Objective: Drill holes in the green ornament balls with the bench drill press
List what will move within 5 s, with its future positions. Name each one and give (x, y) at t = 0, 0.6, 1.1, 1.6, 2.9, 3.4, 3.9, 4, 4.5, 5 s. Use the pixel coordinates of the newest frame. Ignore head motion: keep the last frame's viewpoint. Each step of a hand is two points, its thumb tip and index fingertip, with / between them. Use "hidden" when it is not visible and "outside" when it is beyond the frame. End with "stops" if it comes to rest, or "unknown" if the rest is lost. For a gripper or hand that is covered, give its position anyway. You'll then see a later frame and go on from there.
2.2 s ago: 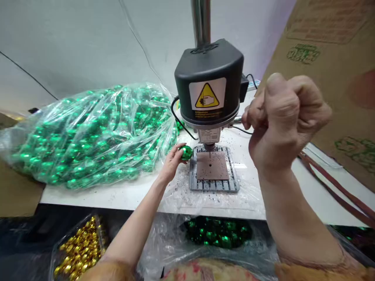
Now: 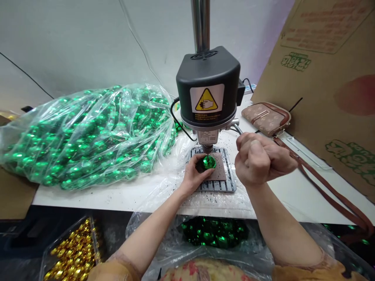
drill press lever with red knob: (239, 130) (236, 121) (235, 118) (236, 119) (241, 125) (241, 124) (240, 126) (240, 126) (238, 127) (238, 129)
green ornament ball: (209, 162) (212, 236) hidden hidden hidden hidden hidden hidden hidden hidden
left hand: (214, 168)/(206, 156) (193, 170)/(193, 167) unknown
right hand: (247, 140)/(260, 163) (258, 91)/(263, 126) (261, 91)/(262, 128) (260, 92)/(263, 130) (263, 95)/(263, 129) (263, 93)/(262, 129) (265, 97)/(263, 132) (264, 99)/(265, 132) (256, 125)/(264, 153) (247, 141)/(260, 163)

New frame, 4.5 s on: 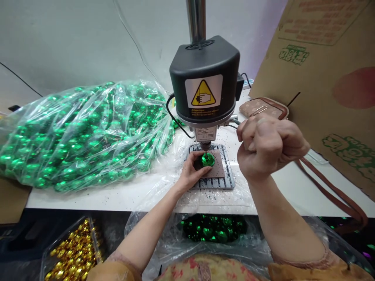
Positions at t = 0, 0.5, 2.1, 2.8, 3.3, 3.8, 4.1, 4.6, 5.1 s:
drill press lever with red knob: (237, 123) (237, 125) (236, 115) (237, 117) (239, 119) (240, 121) (243, 121) (252, 117) (283, 108)
green ornament ball: hidden hidden hidden hidden (174, 145) (198, 159) (201, 157) (201, 156) (186, 156)
right hand: (257, 120)/(265, 150) (247, 137)/(260, 160) (265, 78)/(262, 118) (266, 80)/(264, 122) (267, 84)/(264, 124) (270, 83)/(264, 123) (273, 82)/(264, 124) (275, 73)/(265, 123) (288, 51)/(272, 113)

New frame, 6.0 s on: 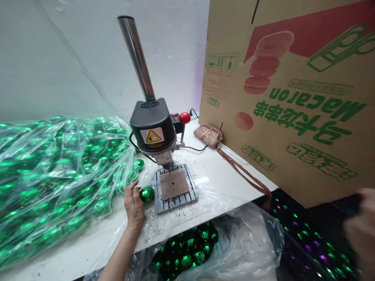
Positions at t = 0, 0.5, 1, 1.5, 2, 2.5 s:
purple faceted ornament: hidden hidden outside (266, 197) hidden hidden
left hand: (135, 187)/(139, 181) (139, 186)/(141, 181) (141, 185)/(142, 180) (142, 185)/(142, 180) (142, 185)/(142, 180) (157, 208)/(153, 200)

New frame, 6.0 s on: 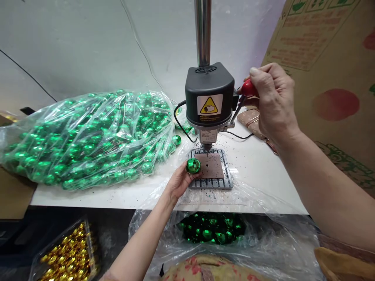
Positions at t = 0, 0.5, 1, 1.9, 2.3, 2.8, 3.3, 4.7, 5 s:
drill press lever with red knob: (244, 95) (240, 102) (237, 109) (236, 112) (237, 119) (236, 128) hidden (237, 123) (236, 124)
green ornament ball: (194, 165) (194, 161) (200, 158) (208, 161) (208, 162) (208, 162) (208, 161) (221, 221) hidden
left hand: (189, 159)/(193, 160) (196, 161)/(193, 154) (204, 160)/(199, 150) (213, 168)/(207, 155) (213, 168)/(207, 155) (213, 168)/(207, 155) (213, 168)/(207, 156) (227, 232)/(225, 210) (193, 169)/(197, 161)

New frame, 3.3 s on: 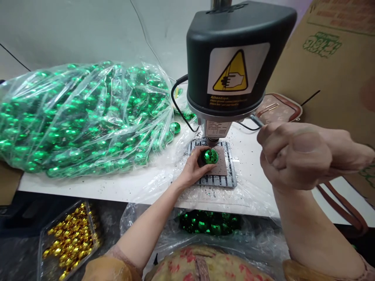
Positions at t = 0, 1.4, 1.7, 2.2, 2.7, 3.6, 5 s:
drill press lever with red knob: hidden (264, 112) (263, 113) (262, 112) (264, 113) (264, 113) (289, 57)
green ornament ball: (211, 157) (221, 226) hidden hidden hidden hidden hidden
green ornament ball: hidden hidden hidden (186, 127) (185, 128) (193, 153) (175, 154)
left hand: (216, 164)/(209, 149) (226, 237)/(226, 215) (192, 164)/(197, 156) (175, 134)/(178, 125) (187, 135)/(190, 124) (188, 148)/(190, 144) (173, 152)/(169, 148)

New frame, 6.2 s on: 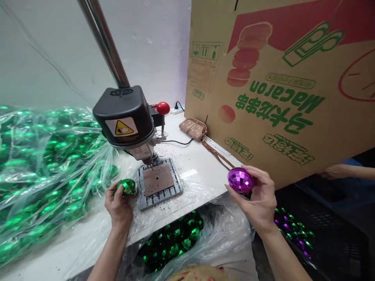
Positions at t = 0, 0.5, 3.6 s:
green ornament ball: (127, 187) (127, 187) (151, 176)
purple faceted ornament: (241, 180) (224, 181) hidden
left hand: (122, 184)/(120, 182) (123, 184)/(120, 182) (154, 180)/(147, 170)
right hand: (226, 185)/(247, 169) (218, 190)/(229, 171) unknown

